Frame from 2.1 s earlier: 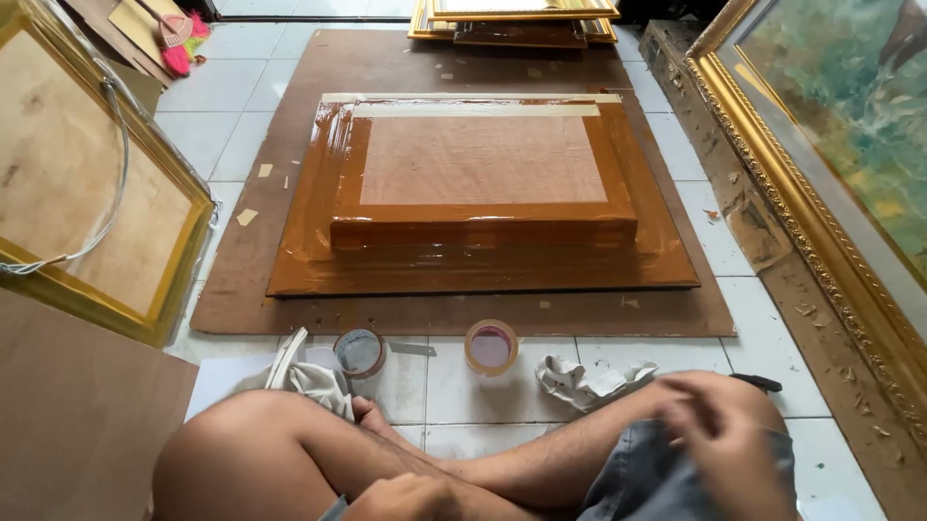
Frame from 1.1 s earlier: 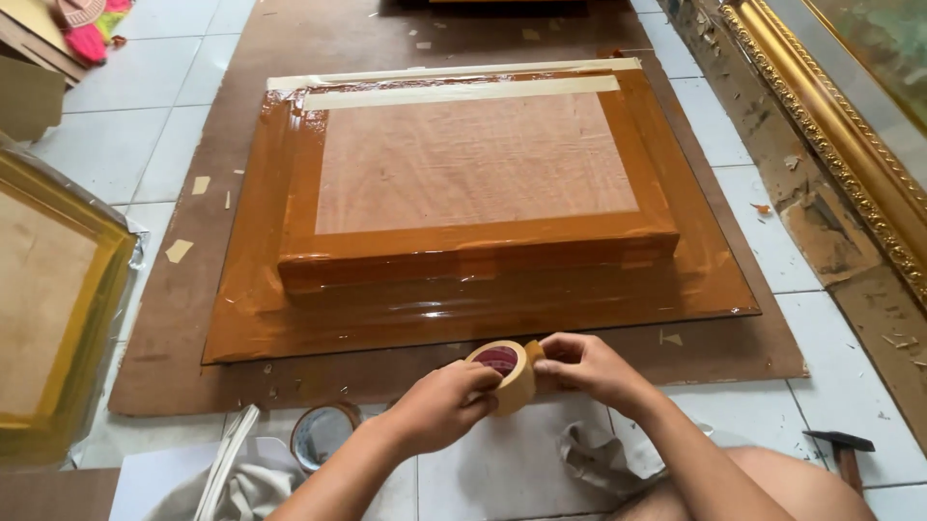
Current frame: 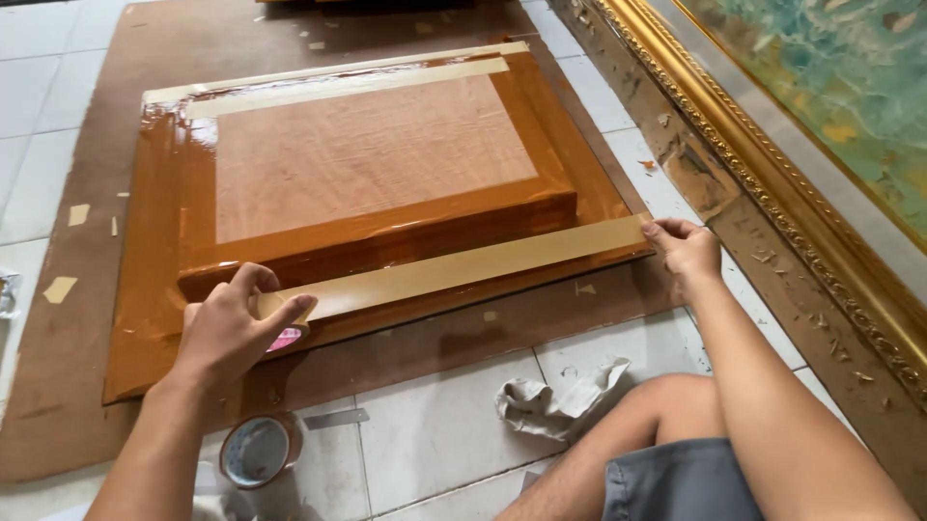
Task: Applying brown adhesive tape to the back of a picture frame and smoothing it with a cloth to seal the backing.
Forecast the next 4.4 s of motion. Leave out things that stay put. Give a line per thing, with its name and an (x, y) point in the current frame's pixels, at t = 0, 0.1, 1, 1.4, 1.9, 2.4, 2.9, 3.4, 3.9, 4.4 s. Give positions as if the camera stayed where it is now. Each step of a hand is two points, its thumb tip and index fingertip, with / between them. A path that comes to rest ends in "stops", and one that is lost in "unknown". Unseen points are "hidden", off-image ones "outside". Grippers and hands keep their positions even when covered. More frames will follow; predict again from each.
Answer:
tan tape roll with pink core: (278, 321) (300, 319) (308, 311) (302, 314) (301, 316) (303, 314) (305, 314) (300, 312) (285, 323) (286, 320)
light gray cloth rag: (558, 405) (558, 405) (558, 405) (558, 405) (558, 405) (558, 405) (558, 405) (558, 405) (547, 402) (575, 339)
left hand: (309, 305)/(279, 293) (323, 303)/(299, 297) (336, 307)/(292, 293) (329, 307)/(284, 299) (328, 310)/(281, 303) (330, 310)/(282, 303) (333, 309)/(286, 302) (329, 305)/(280, 296) (326, 322)/(296, 307) (329, 324)/(309, 309)
right hand: (646, 222)/(659, 219) (640, 224)/(649, 223) (644, 239)/(647, 247) (647, 240)/(650, 247) (642, 242)/(646, 251) (641, 244)/(646, 251) (640, 232)/(646, 256) (647, 255)/(656, 254) (496, 434)/(494, 412) (557, 295)/(549, 273)

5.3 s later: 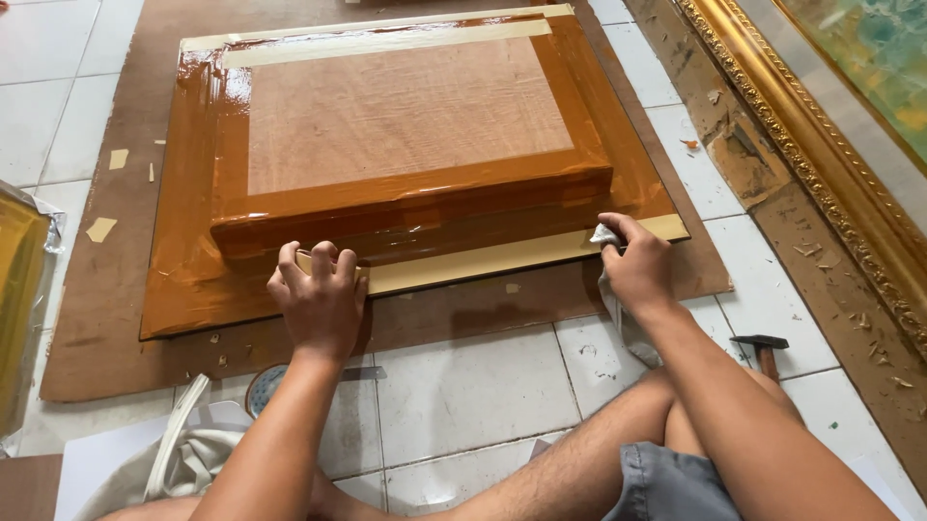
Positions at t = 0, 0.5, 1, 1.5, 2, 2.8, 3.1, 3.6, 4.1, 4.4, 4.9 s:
tan tape roll with pink core: (320, 274) (322, 275) (322, 274) (319, 274) (322, 274) (328, 269) (325, 274) (331, 271) (296, 260) (87, 309) (55, 342)
light gray cloth rag: (617, 289) (617, 288) (574, 294) (588, 267) (563, 280) (648, 286) (646, 289) (644, 267) (639, 268) (642, 260) (642, 258)
left hand: (356, 283)/(347, 268) (355, 277)/(348, 271) (354, 279)/(347, 269) (353, 286)/(340, 267) (358, 286)/(338, 266) (360, 282)/(337, 263) (358, 283)/(333, 264) (368, 277)/(337, 269) (345, 266)/(323, 261) (137, 294)/(108, 295) (125, 327)/(83, 338)
right hand: (609, 250)/(598, 218) (610, 243)/(600, 209) (512, 307)/(509, 254) (563, 299)/(560, 262) (517, 302)/(506, 265) (663, 277)/(688, 224) (669, 263)/(674, 221) (599, 280)/(590, 240) (593, 280)/(584, 242) (588, 277)/(589, 235) (592, 274)/(588, 233)

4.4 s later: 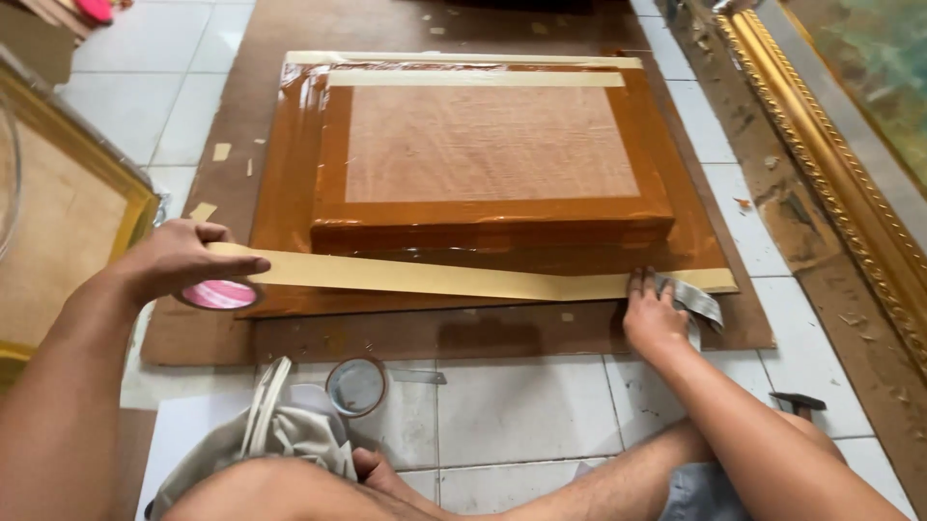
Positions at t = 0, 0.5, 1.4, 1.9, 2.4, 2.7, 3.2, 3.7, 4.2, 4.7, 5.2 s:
tan tape roll with pink core: (219, 279) (173, 304) (130, 284) (178, 295) (184, 303) (183, 306) (187, 306) (189, 306) (184, 305) (147, 305) (175, 303)
light gray cloth rag: (688, 301) (685, 299) (686, 295) (687, 294) (684, 291) (684, 291) (680, 289) (502, 296) (329, 276) (523, 296) (587, 301)
left hand: (261, 272)/(232, 269) (231, 299)/(194, 304) (191, 276)/(171, 272) (230, 292)/(185, 275) (235, 298)/(189, 280) (233, 300)/(193, 297) (237, 300)/(193, 298) (236, 300)/(189, 306) (235, 297)/(195, 278) (267, 253)/(242, 227) (183, 297)/(175, 289)
right hand: (636, 311)/(641, 271) (640, 308)/(640, 268) (645, 312)/(642, 270) (643, 311)/(640, 268) (643, 308)/(639, 266) (643, 308)/(639, 268) (636, 319)/(633, 269) (453, 340)/(437, 289) (317, 331)/(288, 294) (521, 323)/(518, 278) (562, 311)/(573, 268)

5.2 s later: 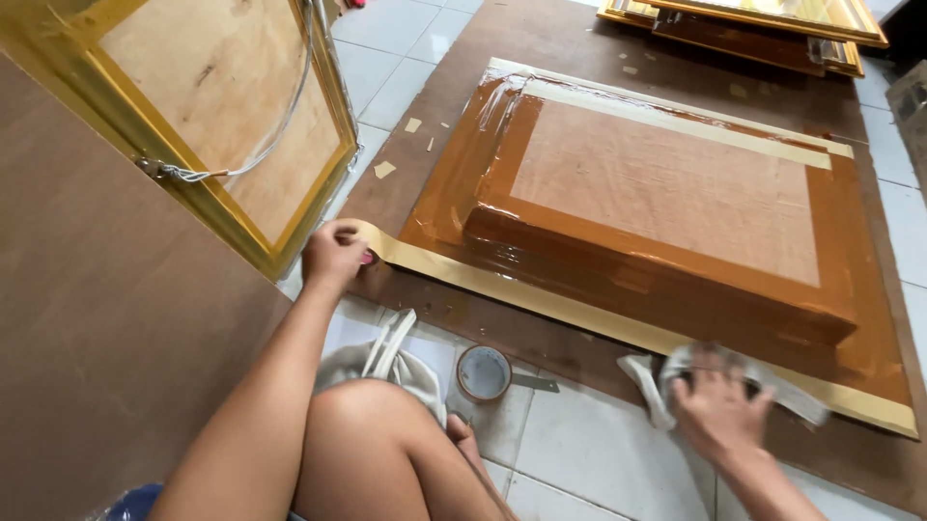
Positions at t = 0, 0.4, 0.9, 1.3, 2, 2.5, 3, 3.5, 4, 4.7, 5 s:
light gray cloth rag: (710, 379) (515, 279) (427, 249) (427, 247) (677, 355) (753, 399) (746, 399) (735, 408) (795, 368) (613, 332) (465, 268)
left hand: (361, 241)/(356, 232) (375, 230)/(333, 221) (372, 224)/(327, 217) (368, 236)/(322, 217) (432, 286)/(418, 262) (477, 379)/(508, 340) (464, 402)/(470, 363) (453, 392)/(444, 378) (487, 393)/(480, 384) (405, 219)/(403, 223) (354, 224)/(352, 226)
right hand: (678, 379)/(703, 341) (485, 324)/(479, 284) (406, 291)/(393, 254) (403, 290)/(395, 249) (673, 388)/(682, 346) (734, 431)/(761, 385) (725, 423)/(756, 381) (723, 389)/(736, 389) (861, 385)/(881, 368) (556, 357)/(571, 317) (446, 305)/(442, 277)

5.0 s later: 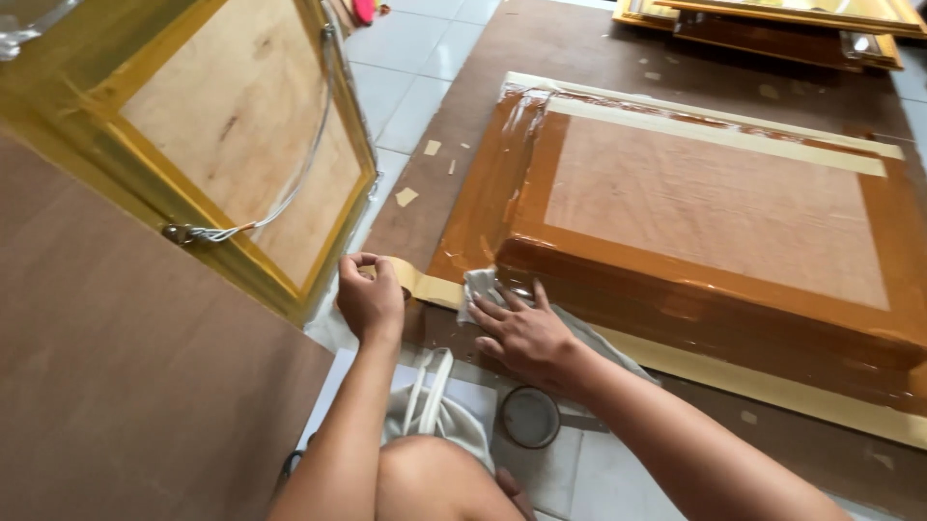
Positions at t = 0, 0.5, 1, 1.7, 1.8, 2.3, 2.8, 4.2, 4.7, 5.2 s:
tan tape roll with pink core: (382, 279) (382, 279) (382, 279) (382, 279) (382, 279) (382, 273) (389, 261) (393, 265) (495, 273) (612, 316)
light gray cloth rag: (500, 304) (478, 294) (736, 405) (791, 453) (791, 453) (791, 453) (791, 453) (791, 453) (791, 453) (761, 499)
metal cutter blade: (584, 423) (584, 423) (584, 423) (584, 423) (574, 422) (532, 345) (437, 273) (480, 321) (697, 445) (666, 487)
left hand: (383, 263)/(381, 264) (411, 280)/(410, 281) (477, 364)/(460, 364) (503, 333)/(500, 287) (453, 277)/(427, 245) (424, 271)/(349, 254) (419, 276)/(368, 244) (421, 268)/(366, 238) (522, 312)/(475, 290) (642, 351)/(604, 328)
right hand: (482, 343)/(474, 311) (443, 319)/(445, 293) (734, 404)/(728, 386) (585, 430)/(580, 407) (583, 432)/(582, 413) (545, 354)/(544, 351) (439, 285)/(447, 267) (489, 334)/(486, 318) (710, 466)/(703, 446) (706, 431)/(723, 397)

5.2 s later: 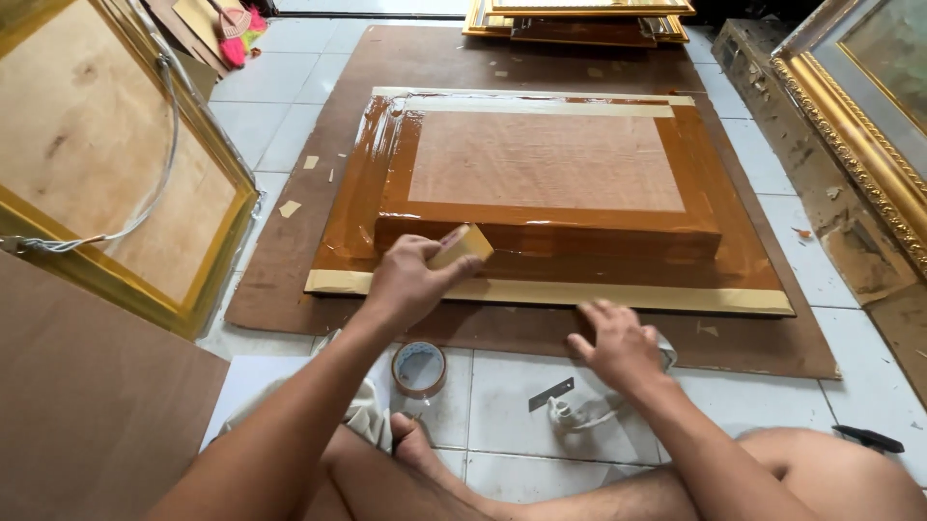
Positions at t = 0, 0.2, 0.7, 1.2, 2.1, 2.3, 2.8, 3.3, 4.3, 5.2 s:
tan tape roll with pink core: (459, 250) (421, 247) (305, 224) (252, 238) (457, 257) (511, 274) (556, 293) (531, 283) (491, 329) (524, 328)
light gray cloth rag: (626, 379) (617, 381) (547, 298) (327, 268) (599, 321) (612, 410) (617, 422) stops
left hand: (475, 265)/(453, 262) (440, 267)/(418, 260) (326, 230)/(310, 245) (269, 226)/(255, 249) (482, 271)/(467, 259) (525, 290)/(509, 286) (571, 319)/(556, 306) (518, 253)/(520, 278) (468, 281)/(458, 308) (520, 273)/(512, 301)
right hand: (574, 337)/(584, 308) (606, 325)/(632, 300) (547, 306)/(537, 283) (343, 281)/(315, 267) (619, 331)/(606, 306) (604, 365)/(619, 394) (564, 301)/(570, 290) (579, 295)/(574, 309) (646, 292)/(639, 316) (587, 293)/(568, 316)

